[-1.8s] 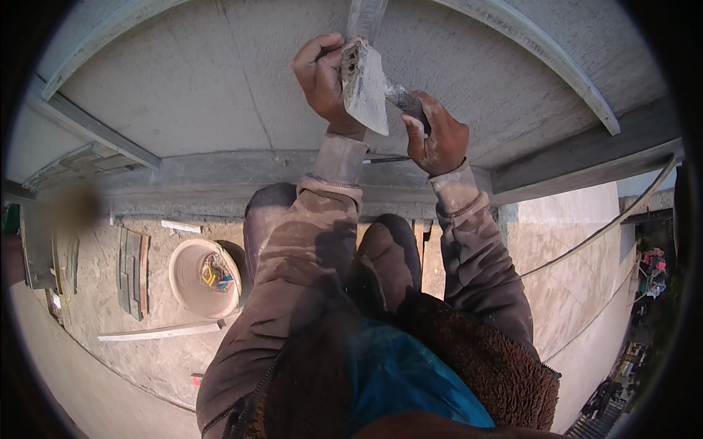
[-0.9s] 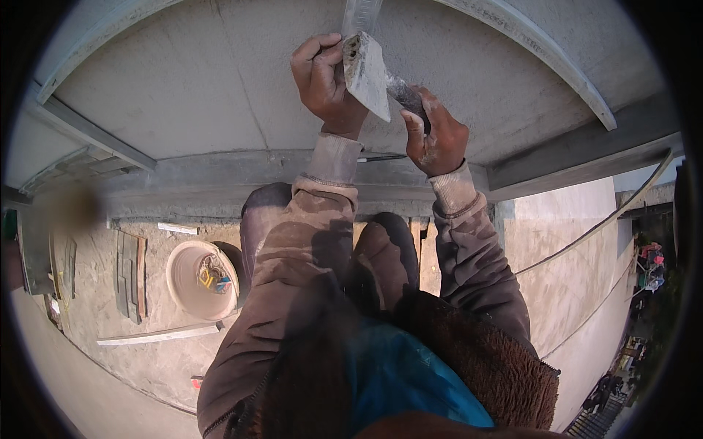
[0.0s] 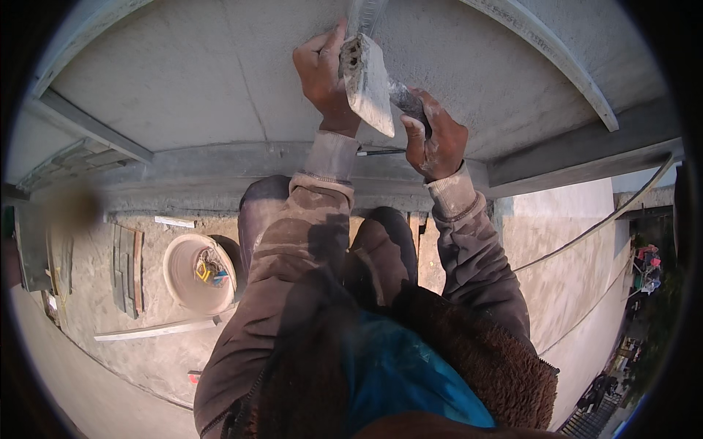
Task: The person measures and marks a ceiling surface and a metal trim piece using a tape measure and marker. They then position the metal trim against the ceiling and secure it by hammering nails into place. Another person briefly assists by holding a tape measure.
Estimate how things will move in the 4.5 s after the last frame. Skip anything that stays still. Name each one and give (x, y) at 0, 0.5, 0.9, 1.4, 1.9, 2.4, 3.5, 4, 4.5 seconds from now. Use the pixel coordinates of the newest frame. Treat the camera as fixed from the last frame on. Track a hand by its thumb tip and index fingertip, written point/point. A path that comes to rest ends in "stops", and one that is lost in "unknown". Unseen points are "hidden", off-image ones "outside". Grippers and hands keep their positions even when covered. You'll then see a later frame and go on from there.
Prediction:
hatchet-style hammer with dark handle: (384, 90) (373, 74) (382, 75) (382, 75) (427, 222) (329, 220) (324, 233) (326, 238) (403, 214)
small nail: hidden hidden hidden hidden hidden hidden hidden (218, 241) (331, 234)
left hand: (376, 49)/(344, 24) (378, 47)/(341, 23) (377, 47)/(343, 23) (376, 45)/(338, 27) (196, 190)/(192, 183) (205, 273)/(204, 268) (212, 262)/(213, 264) (224, 242)/(226, 240) (335, 236)/(331, 234)
right hand: (397, 120)/(411, 93) (392, 115)/(407, 87) (399, 104)/(413, 82) (404, 114)/(418, 90) (423, 249)/(421, 251) (347, 240)/(354, 241) (341, 251)/(348, 249) (343, 255)/(348, 243) (400, 231)/(401, 222)

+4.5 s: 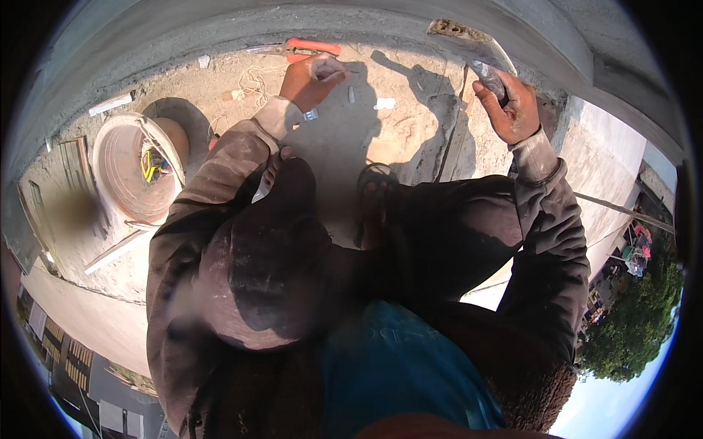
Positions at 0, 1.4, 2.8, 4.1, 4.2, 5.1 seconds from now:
hatchet-style hammer with dark handle: (481, 64) outside outside (520, 42) (518, 39) outside
right hand: (471, 90)/(473, 74) outside outside (509, 80)/(521, 51) (508, 75)/(522, 48) outside

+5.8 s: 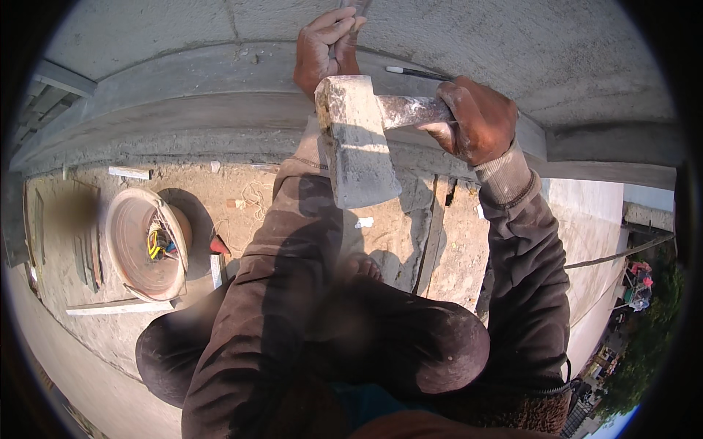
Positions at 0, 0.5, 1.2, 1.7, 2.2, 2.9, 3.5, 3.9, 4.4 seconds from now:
hatchet-style hammer with dark handle: (379, 123) (380, 98) (379, 87) (378, 99) (380, 124) (380, 77) (388, 73) (390, 66) (401, 68)
left hand: (351, 28)/(346, 14) (362, 28)/(346, 20) (342, 41)/(333, 23) (343, 21)/(343, 11) (345, 31)/(337, 18) (362, 24)/(350, 22) (363, 22)/(353, 13) (357, 22)/(350, 13) (357, 31)/(336, 13)
right hand: (408, 121)/(436, 96) (412, 111)/(441, 91) (414, 102)/(443, 84) (411, 110)/(436, 82) (411, 113)/(439, 88) (414, 91)/(442, 75) (417, 88)/(442, 67) (418, 80)/(440, 62) (424, 86)/(453, 73)

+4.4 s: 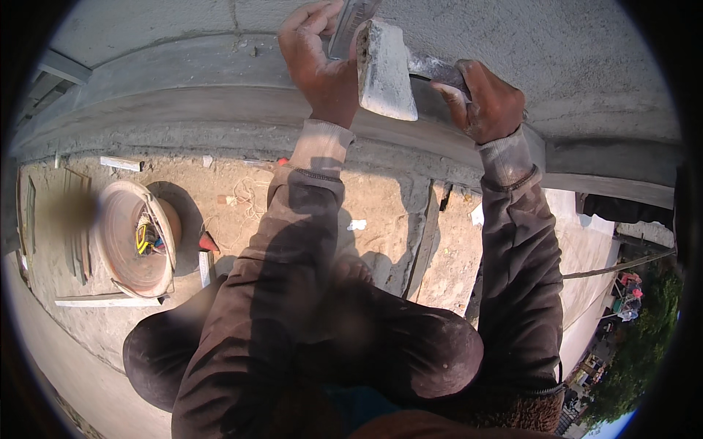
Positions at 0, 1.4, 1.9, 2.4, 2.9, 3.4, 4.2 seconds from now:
hatchet-style hammer with dark handle: (404, 68) (403, 102) (394, 84) (395, 74) (416, 143) (362, 191) (316, 208)
left hand: (361, 27)/(341, 7) (366, 21)/outside (375, 26)/outside (364, 22)/(343, 10) (369, 21)/outside (208, 73)/(209, 57) (141, 288)/(152, 305)
right hand: (428, 88)/(458, 77) (422, 99)/(448, 72) (420, 89)/(451, 72) (420, 79)/(448, 61) (432, 169)/(459, 153) (373, 202)/(382, 190) (320, 208)/(305, 206)

